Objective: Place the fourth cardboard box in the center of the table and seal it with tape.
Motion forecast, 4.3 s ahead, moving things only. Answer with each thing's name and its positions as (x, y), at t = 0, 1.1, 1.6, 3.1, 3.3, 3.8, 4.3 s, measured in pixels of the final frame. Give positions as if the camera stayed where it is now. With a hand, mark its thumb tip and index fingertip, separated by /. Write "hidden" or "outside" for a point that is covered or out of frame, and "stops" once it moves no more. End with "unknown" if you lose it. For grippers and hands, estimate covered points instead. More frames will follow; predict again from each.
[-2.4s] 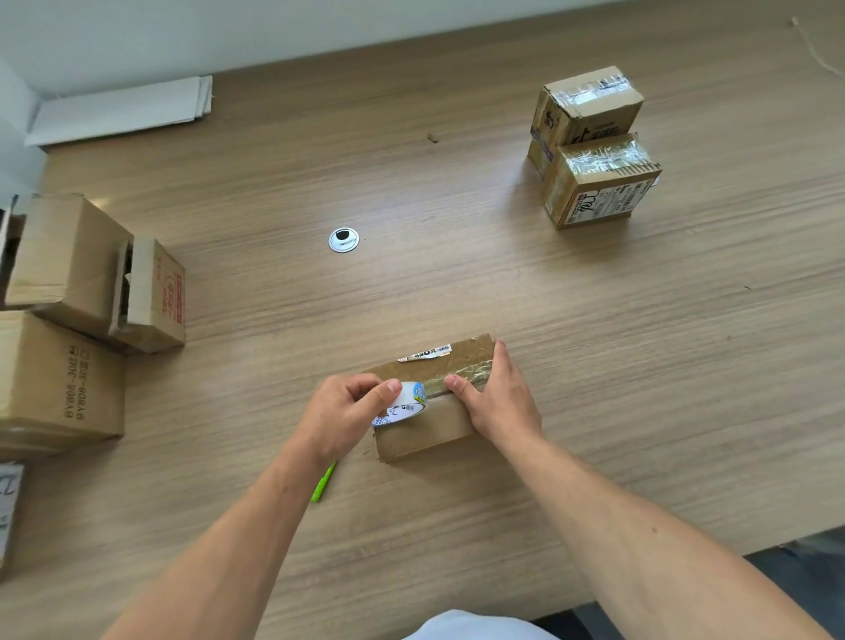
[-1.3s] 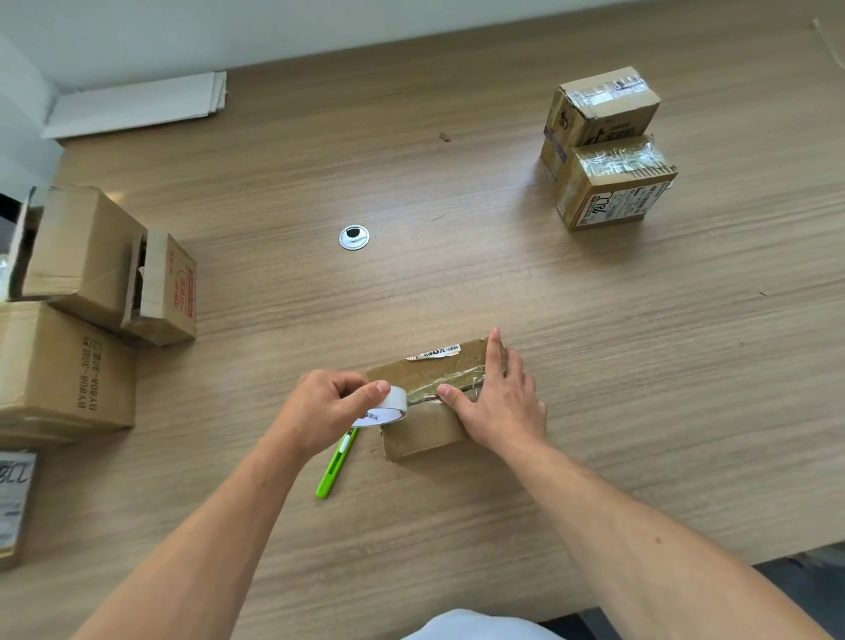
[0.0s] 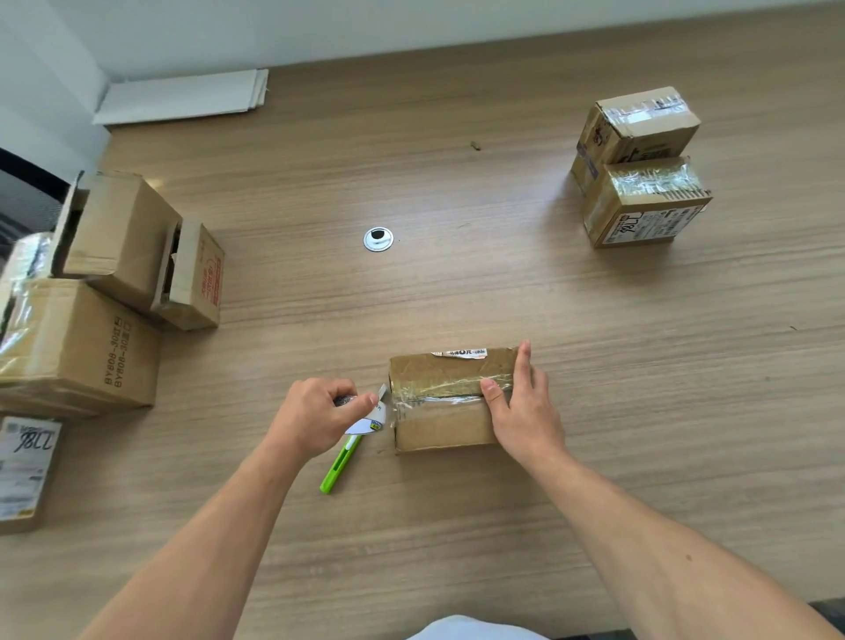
small brown cardboard box: (452, 400) (468, 376) (523, 380) (506, 367) stops
roll of clear tape: (362, 414) (448, 368) (517, 356) (453, 388) (453, 395) (437, 389) (437, 389)
green utility knife: (346, 454) (346, 454) (346, 454) (346, 454) (346, 454) (346, 454) (374, 398)
left hand: (370, 395)/(341, 417) (469, 354)/(424, 376) (552, 330)/(496, 358) (472, 356)/(455, 390) (470, 355)/(463, 388) (369, 374)/(369, 383) (362, 414)/(362, 401)
right hand: (486, 375)/(527, 339) (515, 369)/(519, 350) (530, 332)/(513, 348) (519, 309)/(510, 293) (522, 308)/(507, 294) (521, 307)/(508, 293) (519, 302)/(507, 289)

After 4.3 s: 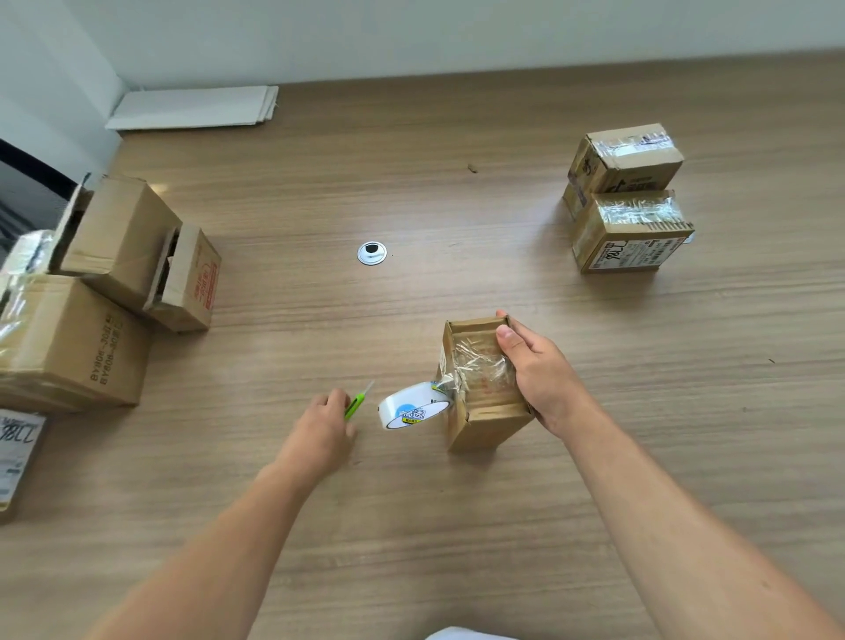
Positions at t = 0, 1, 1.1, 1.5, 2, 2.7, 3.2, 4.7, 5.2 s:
roll of clear tape: (413, 405) (413, 405) (413, 405) (413, 405) (413, 405) (416, 398) (415, 411) (321, 399) (255, 465)
green utility knife: (353, 408) (398, 343) (398, 342) (355, 345) (327, 466) stops
left hand: (342, 424)/(344, 411) (445, 369)/(424, 361) (445, 369)/(424, 361) (386, 350)/(387, 349) (330, 437)/(323, 439) (434, 390)/(446, 379) (437, 382)/(440, 390) (296, 388)/(307, 355) (241, 475)/(260, 482)
right hand: (497, 321)/(489, 308) (497, 327)/(495, 311) (499, 327)/(495, 310) (499, 322)/(496, 309) (495, 324)/(495, 309) (492, 324)/(493, 310) (492, 324)/(493, 310) (316, 336)/(320, 351) (248, 373)/(249, 383)

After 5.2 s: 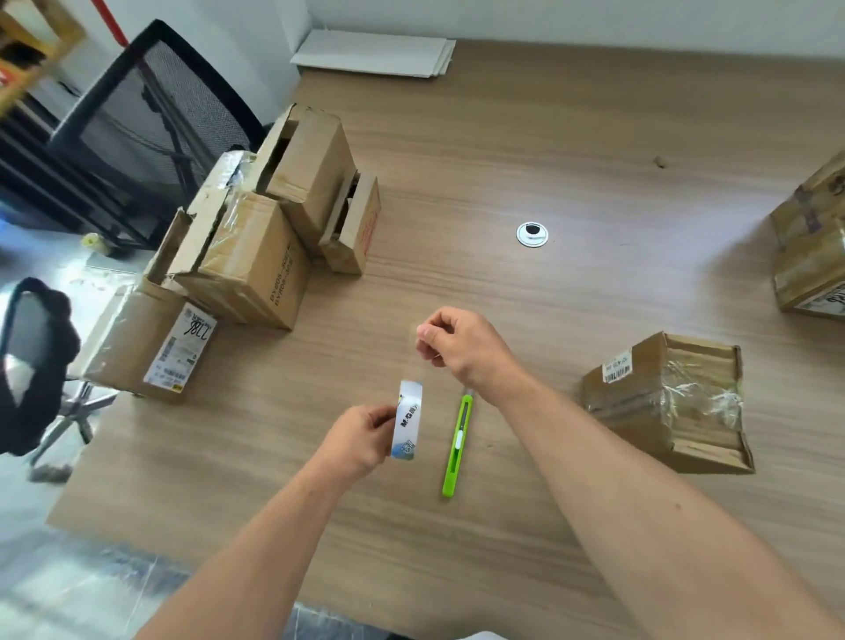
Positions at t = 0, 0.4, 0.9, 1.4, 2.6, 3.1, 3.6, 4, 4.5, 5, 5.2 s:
small brown cardboard box: (669, 402) (669, 402) (669, 402) (669, 402) (655, 413) (645, 406) (636, 401) stops
left hand: (395, 427)/(406, 438) (397, 449)/(385, 436) (388, 445)/(397, 445) (386, 445)/(397, 445) (698, 369)/(672, 379) (663, 372)/(662, 402) (653, 363)/(638, 391) (646, 370)/(631, 404) (658, 369)/(624, 412) (654, 353)/(623, 393) (645, 354)/(613, 389)
right hand: (419, 331)/(423, 341) (416, 368)/(421, 369) (416, 365)/(430, 353) (435, 358)/(437, 359) (709, 378)/(670, 371) (691, 382)/(656, 377) (684, 370)/(661, 359) (698, 381)/(671, 378) (693, 376)/(685, 417) (678, 359)/(684, 395) (686, 365)/(713, 420)

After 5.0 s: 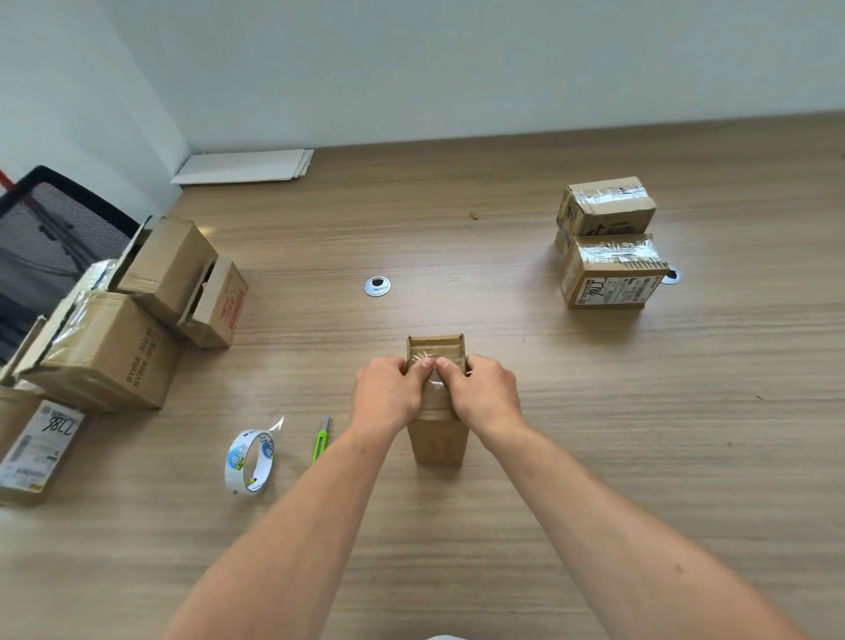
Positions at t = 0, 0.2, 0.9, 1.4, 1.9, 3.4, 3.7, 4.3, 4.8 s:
small brown cardboard box: (437, 400) (438, 400) (430, 414) (429, 423) stops
left hand: (426, 354)/(408, 391) (420, 357)/(410, 391) (365, 408)/(381, 416) (413, 416)/(387, 419) (382, 416)/(376, 437) (414, 406)/(384, 418) (392, 408)/(376, 424) (370, 405)/(368, 435) (391, 399)/(385, 422)
right hand: (442, 355)/(455, 382) (453, 359)/(471, 396) (465, 391)/(473, 406) (426, 415)/(482, 413) (468, 408)/(482, 417) (425, 406)/(481, 411) (451, 405)/(479, 410) (485, 401)/(495, 431) (449, 394)/(478, 409)

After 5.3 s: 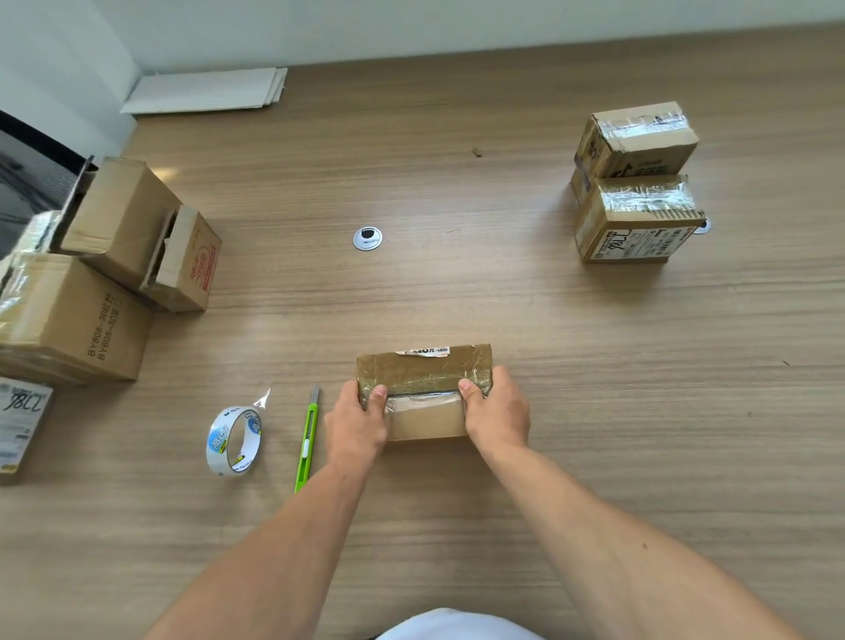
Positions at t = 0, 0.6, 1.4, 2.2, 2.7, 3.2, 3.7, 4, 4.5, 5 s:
small brown cardboard box: (425, 392) (425, 394) (422, 369) (397, 370) (398, 370) (416, 379) (422, 404) stops
left hand: (378, 386)/(370, 402) (364, 388)/(361, 414) (384, 335)/(402, 344) (370, 326)/(379, 360) (365, 331)/(371, 368) (345, 374)/(367, 370) (400, 399)/(374, 403) (374, 398)/(364, 419) (403, 392)/(372, 406) (372, 397)/(362, 418)
right hand: (468, 379)/(483, 388) (489, 374)/(479, 395) (419, 335)/(429, 344) (409, 322)/(406, 354) (428, 330)/(449, 297) (474, 349)/(459, 369) (428, 398)/(483, 381) (459, 386)/(477, 386) (435, 385)/(476, 386) (467, 383)/(478, 392)

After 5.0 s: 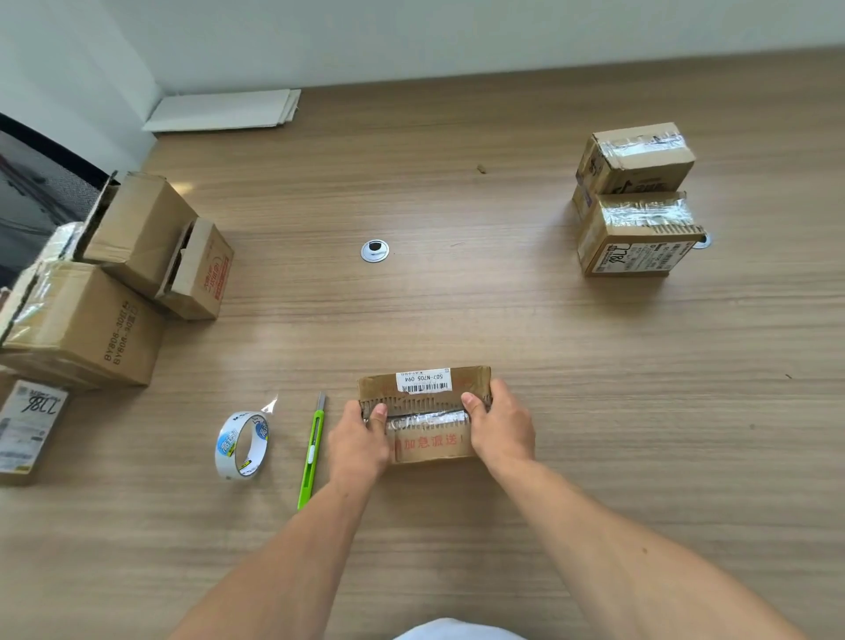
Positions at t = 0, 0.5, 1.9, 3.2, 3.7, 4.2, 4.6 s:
small brown cardboard box: (425, 414) (426, 415) (421, 416) (395, 397) (376, 403) (402, 415) (420, 393)
left hand: (377, 404)/(367, 425) (373, 396)/(374, 423) (353, 409)/(371, 426) (361, 369)/(360, 402) (320, 377)/(335, 399) (319, 418)/(332, 407) (331, 383)/(361, 385)
right hand: (470, 392)/(481, 400) (476, 382)/(478, 403) (491, 379)/(487, 377) (403, 356)/(402, 343) (452, 371)/(437, 364) (468, 395)/(451, 400) (498, 375)/(478, 383)

